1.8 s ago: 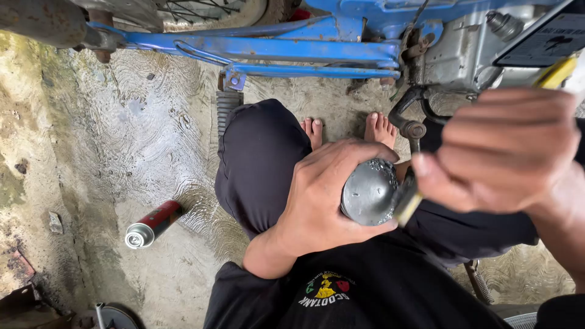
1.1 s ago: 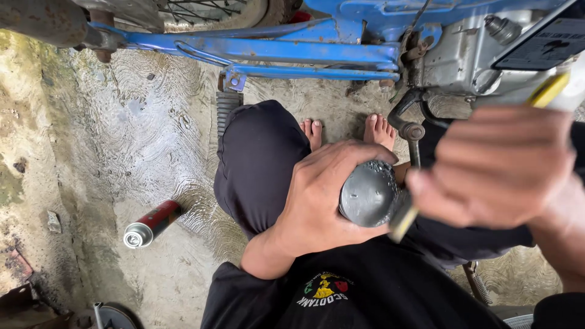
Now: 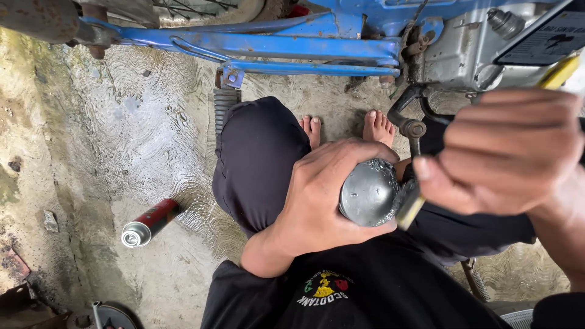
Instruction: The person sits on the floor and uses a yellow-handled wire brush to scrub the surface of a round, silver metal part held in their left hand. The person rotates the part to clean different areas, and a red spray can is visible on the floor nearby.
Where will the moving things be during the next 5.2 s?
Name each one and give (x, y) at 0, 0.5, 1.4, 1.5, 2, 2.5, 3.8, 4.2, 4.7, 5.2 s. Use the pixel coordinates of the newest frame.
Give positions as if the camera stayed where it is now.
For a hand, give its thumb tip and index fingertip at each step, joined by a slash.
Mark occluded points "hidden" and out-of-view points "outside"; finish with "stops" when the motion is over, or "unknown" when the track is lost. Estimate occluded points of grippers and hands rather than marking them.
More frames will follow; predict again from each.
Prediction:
yellow-handled wire brush: (412, 207) (413, 207) (402, 234) (412, 203) (416, 199) (411, 211) (404, 242) (403, 230) (412, 211) (412, 210)
right hand: (420, 164)/(471, 180) (425, 162)/(473, 180) (405, 197)/(448, 204) (418, 156)/(469, 170) (422, 150)/(481, 168) (416, 169)/(483, 185) (406, 206)/(460, 211) (406, 190)/(458, 198) (418, 167)/(487, 185) (418, 165)/(485, 182)

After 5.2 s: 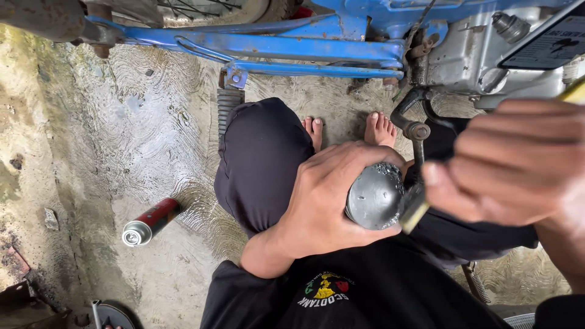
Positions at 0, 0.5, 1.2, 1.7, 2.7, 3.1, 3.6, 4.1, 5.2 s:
yellow-handled wire brush: (416, 213) (422, 206) (412, 237) (407, 242) (407, 240) (415, 217) (417, 211) (419, 214) (401, 239)
right hand: (423, 167)/(490, 186) (429, 158)/(501, 178) (419, 197)/(473, 209) (413, 204)/(460, 213) (403, 206)/(452, 209) (416, 173)/(483, 188) (424, 168)/(498, 183) (424, 170)/(492, 188) (398, 202)/(455, 209)

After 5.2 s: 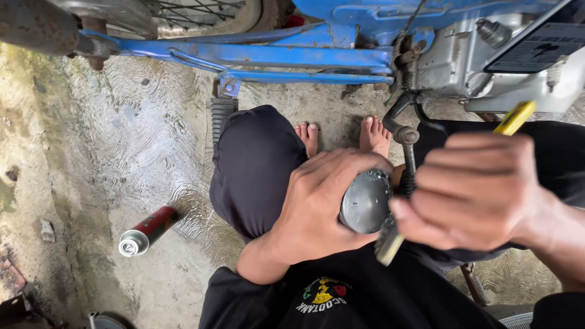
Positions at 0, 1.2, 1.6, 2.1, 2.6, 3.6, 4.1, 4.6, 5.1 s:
yellow-handled wire brush: (392, 243) (409, 231) (391, 248) (391, 246) (392, 248) (393, 239) (398, 238) (396, 240) (401, 231)
right hand: (388, 207)/(444, 213) (407, 185)/(465, 195) (387, 210)/(439, 213) (388, 209)/(435, 215) (385, 209)/(441, 216) (390, 197)/(445, 208) (395, 199)/(454, 204) (394, 201)/(443, 205) (406, 192)/(455, 201)

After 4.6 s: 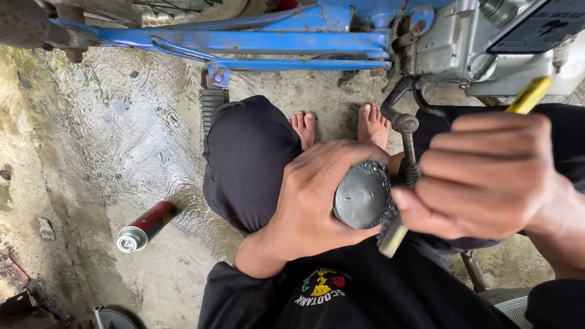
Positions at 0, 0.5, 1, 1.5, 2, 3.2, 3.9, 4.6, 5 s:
round silver metal piston: (362, 195) (360, 194) (364, 189) (363, 190) (365, 189) (363, 188) (362, 182) (355, 180) (358, 177)
yellow-handled wire brush: (395, 236) (399, 226) (397, 225) (390, 238) (394, 236) (402, 169) (411, 162) (398, 158) (401, 155)
left hand: (395, 204)/(383, 166) (397, 206)/(376, 160) (395, 198)/(376, 154) (388, 196)/(375, 154) (397, 201)/(376, 153) (402, 195)/(369, 149) (405, 178)/(359, 144) (392, 174)/(353, 140) (395, 170)/(355, 138)
right hand: (392, 195)/(444, 198) (404, 186)/(456, 193) (397, 182)/(457, 190) (387, 195)/(445, 200) (388, 196)/(448, 199) (413, 177)/(410, 141) (408, 175)/(413, 149) (407, 172)/(402, 141) (409, 160)/(404, 141)

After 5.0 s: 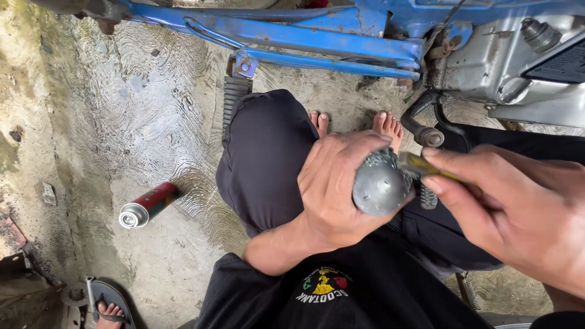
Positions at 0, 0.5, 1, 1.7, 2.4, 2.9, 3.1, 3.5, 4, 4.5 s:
left hand: (421, 181)/(383, 143) (419, 175)/(380, 141) (416, 184)/(389, 146) (419, 173)/(386, 141) (420, 182)/(380, 139) (421, 177)/(378, 137) (416, 182)/(387, 141) (420, 175)/(379, 136) (417, 170)/(377, 135) (418, 170)/(379, 132)

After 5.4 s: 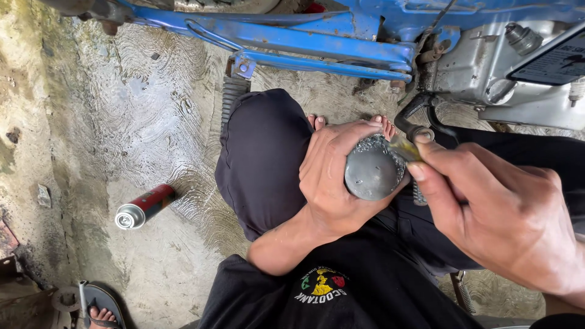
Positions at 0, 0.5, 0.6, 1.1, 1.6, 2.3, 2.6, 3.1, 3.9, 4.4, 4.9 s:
round silver metal piston: (374, 168) (373, 164) (373, 161) (372, 160) (369, 170) (372, 172) (373, 176) (390, 194) (379, 198) (378, 196) (381, 194)
yellow-handled wire brush: (409, 153) (412, 160) (413, 165) (415, 176) (417, 186) (421, 177) (415, 186) (422, 178) (408, 176) (408, 174) (415, 174)
left hand: (411, 165)/(374, 129) (408, 161)/(371, 125) (409, 162)/(370, 124) (411, 168)/(367, 121) (416, 178)/(375, 132) (405, 176)/(378, 133) (414, 185)/(384, 138) (405, 197)/(400, 147) (398, 194)/(390, 161) (393, 187)/(390, 158) (394, 188)/(392, 158)
right hand: (418, 166)/(426, 155) (421, 171)/(426, 155) (425, 178)/(429, 158) (422, 186)/(431, 172) (419, 190)/(425, 171) (425, 180)/(430, 160) (419, 194)/(422, 171) (429, 179)/(428, 158) (419, 178)/(417, 156) (414, 178)/(414, 155) (424, 179)/(419, 155)

